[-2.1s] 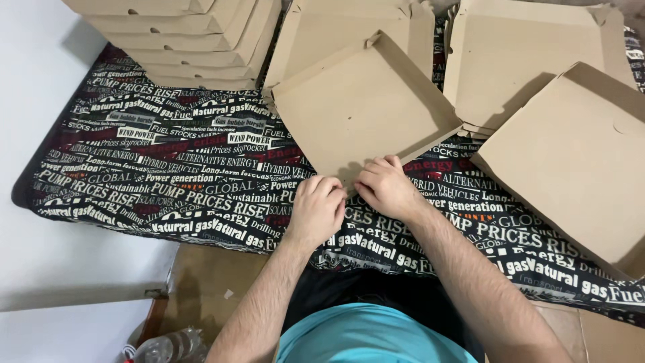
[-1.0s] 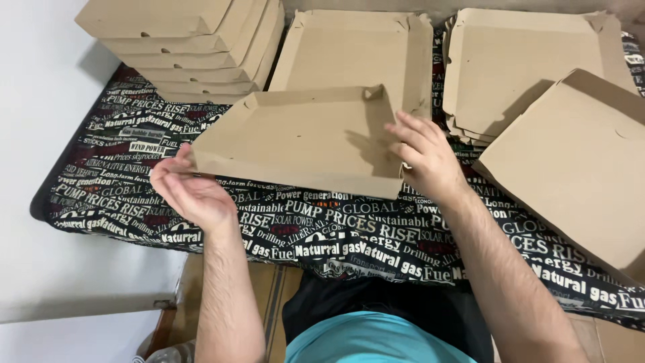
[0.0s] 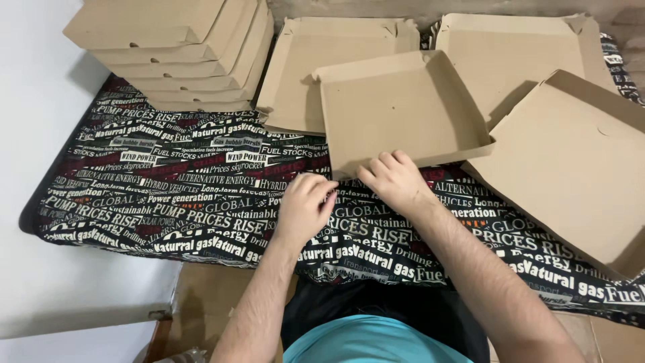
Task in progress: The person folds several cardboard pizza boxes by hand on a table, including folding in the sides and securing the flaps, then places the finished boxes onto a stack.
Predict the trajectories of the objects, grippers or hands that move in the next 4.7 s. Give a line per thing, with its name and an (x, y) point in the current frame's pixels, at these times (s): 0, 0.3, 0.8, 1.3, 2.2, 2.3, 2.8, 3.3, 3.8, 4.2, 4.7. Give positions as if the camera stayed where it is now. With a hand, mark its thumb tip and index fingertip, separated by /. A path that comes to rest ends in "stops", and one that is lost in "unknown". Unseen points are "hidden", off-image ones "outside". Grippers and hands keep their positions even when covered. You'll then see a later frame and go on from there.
open cardboard pizza box tray: (401, 113) (389, 120) (386, 122) (377, 122) (339, 140) (335, 133) (371, 116) (373, 127) (369, 127) stops
left hand: (337, 194)/(338, 184) (337, 196)/(339, 192) (339, 205)/(337, 203) (319, 199)/(315, 198) (339, 192)/(332, 199) (334, 199)/(330, 205) (343, 225)/(307, 167) (324, 198)/(324, 198) (317, 206)/(315, 204) (328, 208)/(326, 207) (307, 201)/(305, 200)
right hand: (364, 169)/(362, 170) (355, 190)/(365, 188) (354, 189)/(367, 195) (381, 178)/(394, 169) (391, 212)/(402, 161) (413, 182)/(416, 143) (417, 155)/(418, 160) (377, 187)/(391, 176) (365, 188)/(372, 186) (346, 197)/(352, 197) (357, 190)/(358, 189)

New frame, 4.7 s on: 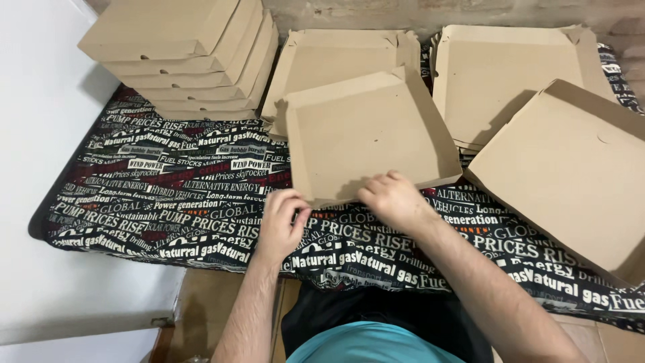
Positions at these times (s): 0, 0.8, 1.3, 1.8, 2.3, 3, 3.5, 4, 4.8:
open cardboard pizza box tray: (369, 137) (344, 143) (334, 141) (340, 137) (364, 147) (362, 149) (388, 116) (346, 75) (336, 84)
left hand: (310, 208)/(308, 207) (323, 194)/(308, 192) (229, 172)/(262, 162) (307, 195)/(282, 174) (325, 221)/(322, 217) (305, 222)/(305, 221) (312, 209)/(302, 199) (312, 212)/(308, 205) (317, 214)/(313, 211)
right hand: (358, 196)/(359, 196) (360, 221)/(363, 187) (402, 194)/(401, 180) (356, 192)/(357, 190) (346, 212)/(355, 208) (360, 200)/(355, 195) (393, 117)/(380, 106) (341, 93)/(335, 81) (318, 146)/(314, 130)

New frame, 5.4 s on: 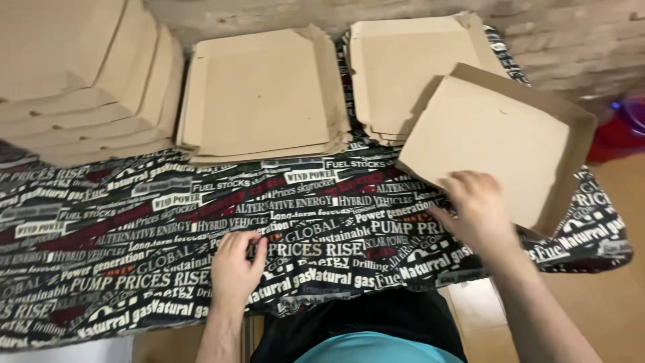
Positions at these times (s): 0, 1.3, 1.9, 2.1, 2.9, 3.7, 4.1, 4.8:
open cardboard pizza box lid: (496, 146) (382, 142) (354, 152) (352, 151) (353, 151) (284, 160) (288, 161) (309, 151)
left hand: (263, 241)/(259, 240) (270, 238)/(267, 238) (313, 239)/(307, 234) (318, 239)/(315, 237) (314, 237)/(311, 237) (173, 207)/(171, 208) (195, 203)/(187, 202) (233, 176)/(205, 162)
right hand: (428, 208)/(441, 181) (383, 204)/(381, 205) (344, 227)/(347, 226) (336, 229)/(340, 225) (330, 225)/(337, 223) (399, 169)/(392, 142) (371, 196)/(360, 184) (351, 204)/(349, 209)

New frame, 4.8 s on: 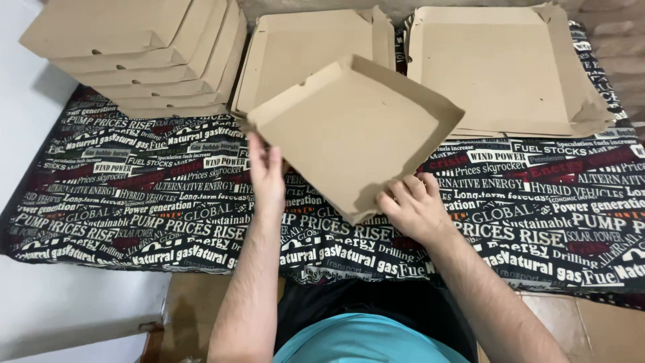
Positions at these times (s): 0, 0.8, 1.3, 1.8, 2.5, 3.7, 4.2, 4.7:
open cardboard pizza box lid: (355, 133) (401, 117) (400, 116) (373, 117) (342, 125) (394, 125) (408, 128) (409, 127)
left hand: (278, 148)/(254, 131) (352, 191)/(354, 187) (344, 193)/(345, 196) (285, 165)/(288, 167) (275, 154)/(231, 147) (337, 168)/(331, 168) (351, 198)/(349, 195) (348, 204)/(344, 203)
right hand: (387, 192)/(385, 196) (375, 187)/(382, 188) (377, 183)/(384, 186) (484, 153)/(469, 150) (402, 168)/(438, 128) (370, 198)/(372, 199) (371, 195)/(378, 198) (367, 195)/(377, 197)

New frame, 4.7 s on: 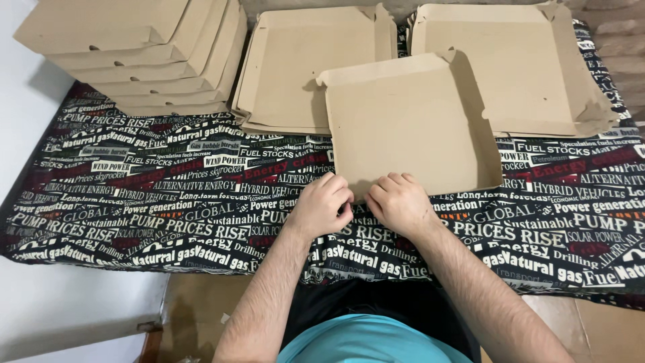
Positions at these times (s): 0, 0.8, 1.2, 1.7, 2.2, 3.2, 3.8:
open cardboard pizza box lid: (410, 126) (408, 127) (406, 120) (369, 123) (359, 137) (403, 132) (423, 131)
left hand: (348, 204)/(345, 202) (349, 207)/(343, 206) (338, 179)/(336, 178) (267, 159)/(267, 155) (276, 156)/(230, 153) (334, 172)/(328, 154) (345, 192)/(346, 191)
right hand: (367, 194)/(377, 196) (363, 199)/(369, 200) (376, 187)/(386, 180) (479, 143)/(483, 137) (432, 155)/(429, 148) (368, 197)/(372, 191) (374, 186)/(382, 193)

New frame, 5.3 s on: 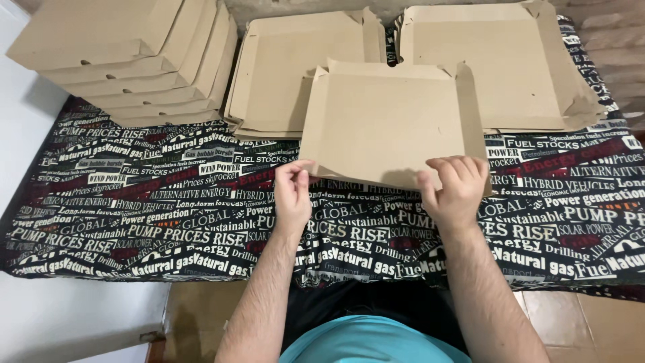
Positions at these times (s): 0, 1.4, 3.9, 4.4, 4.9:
open cardboard pizza box lid: (393, 126) (482, 70) (464, 72) stops
closed cardboard pizza box: (96, 30) (96, 30) outside outside (166, 99)
left hand: (304, 171)/(302, 171) (321, 177)/(317, 165) (155, 11)/(114, 37) (178, 70)/(160, 54) (282, 174)/(287, 184)
right hand: (416, 171)/(427, 164) (468, 135)/(469, 107) unknown

